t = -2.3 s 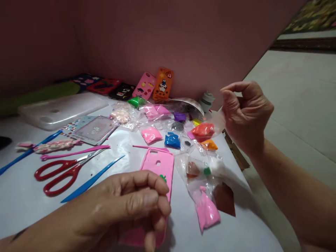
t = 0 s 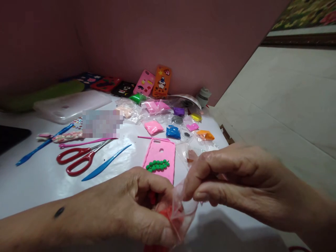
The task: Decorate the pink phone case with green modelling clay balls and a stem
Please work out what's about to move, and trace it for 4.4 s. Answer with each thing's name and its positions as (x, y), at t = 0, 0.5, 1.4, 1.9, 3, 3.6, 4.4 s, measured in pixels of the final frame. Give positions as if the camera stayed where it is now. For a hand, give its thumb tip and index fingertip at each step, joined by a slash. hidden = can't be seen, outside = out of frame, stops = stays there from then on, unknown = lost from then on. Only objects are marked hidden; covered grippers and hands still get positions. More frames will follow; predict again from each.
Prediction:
plastic bag of red clay: (172, 219) (172, 222) (174, 221) (212, 117) (201, 123) stops
small piece of red clay: (153, 199) (153, 201) (153, 204) (151, 168) (160, 171) (165, 174) hidden
left hand: (178, 246)/(168, 242) (174, 250)/(171, 239) outside/(170, 251) (162, 143)/(170, 161) (146, 210)/(187, 164) (158, 177)/(165, 143) (146, 149)/(151, 139)
right hand: (187, 191)/(191, 208) (184, 205)/(175, 220) (184, 208)/(188, 224) (215, 111)/(216, 116) (166, 170)/(161, 177) (164, 178)/(153, 181) (159, 194)/(147, 198)

